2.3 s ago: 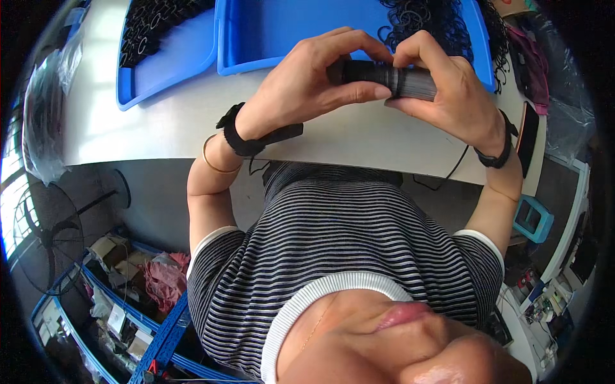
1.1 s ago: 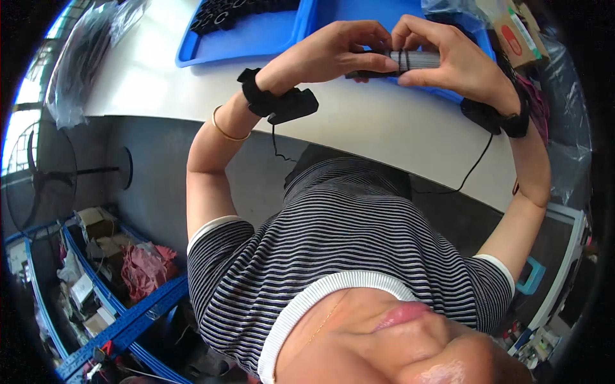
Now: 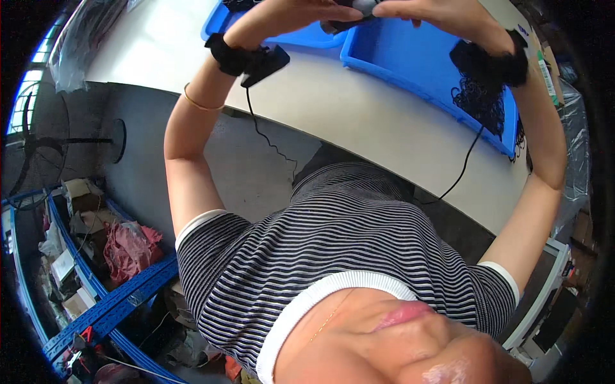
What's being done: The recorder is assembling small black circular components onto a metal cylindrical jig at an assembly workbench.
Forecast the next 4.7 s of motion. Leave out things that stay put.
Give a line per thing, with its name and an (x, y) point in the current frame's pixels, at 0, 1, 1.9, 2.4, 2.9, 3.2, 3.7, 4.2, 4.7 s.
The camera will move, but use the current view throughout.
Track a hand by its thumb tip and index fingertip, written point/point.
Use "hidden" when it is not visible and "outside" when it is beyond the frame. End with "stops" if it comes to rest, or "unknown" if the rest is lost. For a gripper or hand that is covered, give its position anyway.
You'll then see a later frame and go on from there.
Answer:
black plastic tube: (338, 22) (313, 12) (306, 12) (284, 4) (288, 2) (287, 2) (289, 1) (288, 0) outside
left hand: (359, 12)/outside (304, 6)/outside outside outside outside stops
right hand: (383, 13)/outside outside outside outside outside stops

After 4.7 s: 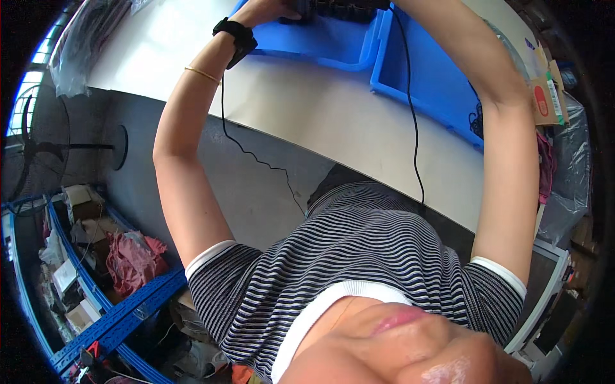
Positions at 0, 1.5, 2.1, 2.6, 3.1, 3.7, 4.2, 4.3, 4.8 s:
grey metal cylindrical jig: hidden hidden (454, 46) (460, 63) (474, 87) (476, 87) stops
left hand: (294, 11)/(295, 7) (291, 12)/(286, 4) (274, 22)/(278, 24) (272, 26)/(273, 24) (358, 24)/(374, 13) (482, 66)/(488, 47) (502, 79)/(514, 57) (503, 79)/(514, 59) (495, 71)/(505, 58)

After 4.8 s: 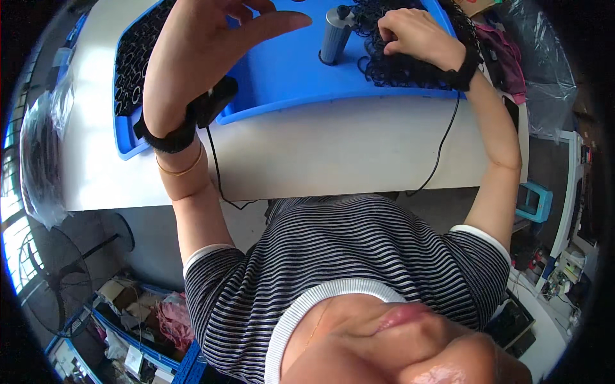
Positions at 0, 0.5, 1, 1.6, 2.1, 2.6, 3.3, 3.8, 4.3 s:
small bunch of black rubber rings: hidden hidden hidden hidden (423, 11) (422, 13) (417, 18) (386, 50) (386, 45)
right hand: (389, 43)/(386, 28) (382, 51)/(376, 37) (405, 46)/(410, 36) (411, 30)/(404, 20) (423, 23)/(422, 21) (424, 19)/(418, 15) (423, 22)/(409, 14) (406, 41)/(390, 31) (409, 41)/(395, 25)

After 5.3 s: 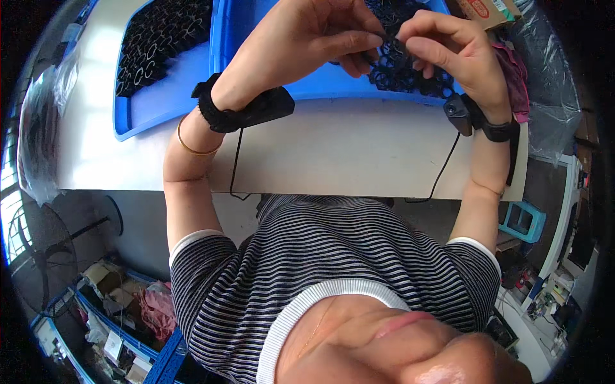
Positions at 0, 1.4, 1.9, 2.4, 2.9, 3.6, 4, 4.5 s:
small bunch of black rubber rings: (390, 40) (423, 16) (404, 38) (403, 37) (417, 34) (417, 31) (416, 31) (412, 30)
left hand: (371, 37)/(372, 37) (372, 26)/(369, 29) (380, 38)/(379, 23) (380, 57)/(401, 26) (360, 37)/outside (353, 34)/outside stops
right hand: (412, 45)/(400, 37) (444, 13)/(439, 16) (424, 25)/(412, 21) (412, 35)/(405, 34) (414, 25)/(410, 24) (421, 25)/(417, 21) (419, 26)/(415, 22) (416, 26)/(411, 21)

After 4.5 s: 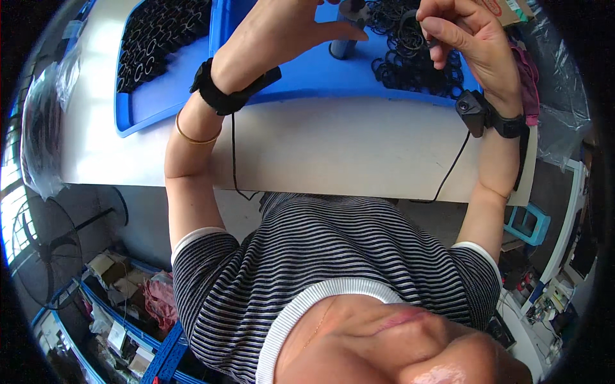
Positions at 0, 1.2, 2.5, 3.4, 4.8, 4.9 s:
small bunch of black rubber rings: (422, 26) (393, 20) (399, 16) (385, 19) (391, 20) (391, 20)
left hand: (356, 31)/outside (373, 23)/(385, 6) (367, 20)/outside (368, 37)/outside (351, 24)/outside (351, 24)/outside
right hand: (426, 21)/(420, 16) (413, 27)/(407, 10) (417, 18)/(414, 9) (408, 24)/(402, 24) (401, 23)/(390, 16) (403, 24)/(391, 16)

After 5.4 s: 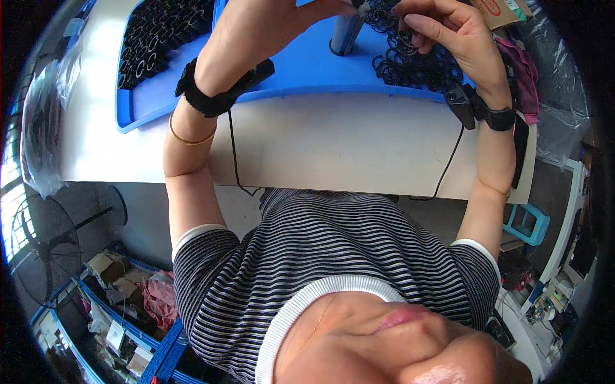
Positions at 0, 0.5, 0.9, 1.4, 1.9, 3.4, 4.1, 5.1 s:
small bunch of black rubber rings: (397, 17) (403, 21) (392, 18) (381, 21) (355, 6) hidden hidden hidden
left hand: (347, 6)/outside (376, 24)/(383, 7) (370, 26)/(376, 5) (373, 43)/outside (351, 16)/outside (342, 10)/outside (336, 19)/outside (341, 20)/outside
right hand: (407, 18)/(397, 12) (423, 23)/(413, 9) (413, 22)/(407, 6) (407, 19)/outside (403, 20)/outside outside (372, 14)/(368, 0) (413, 23)/(407, 8)

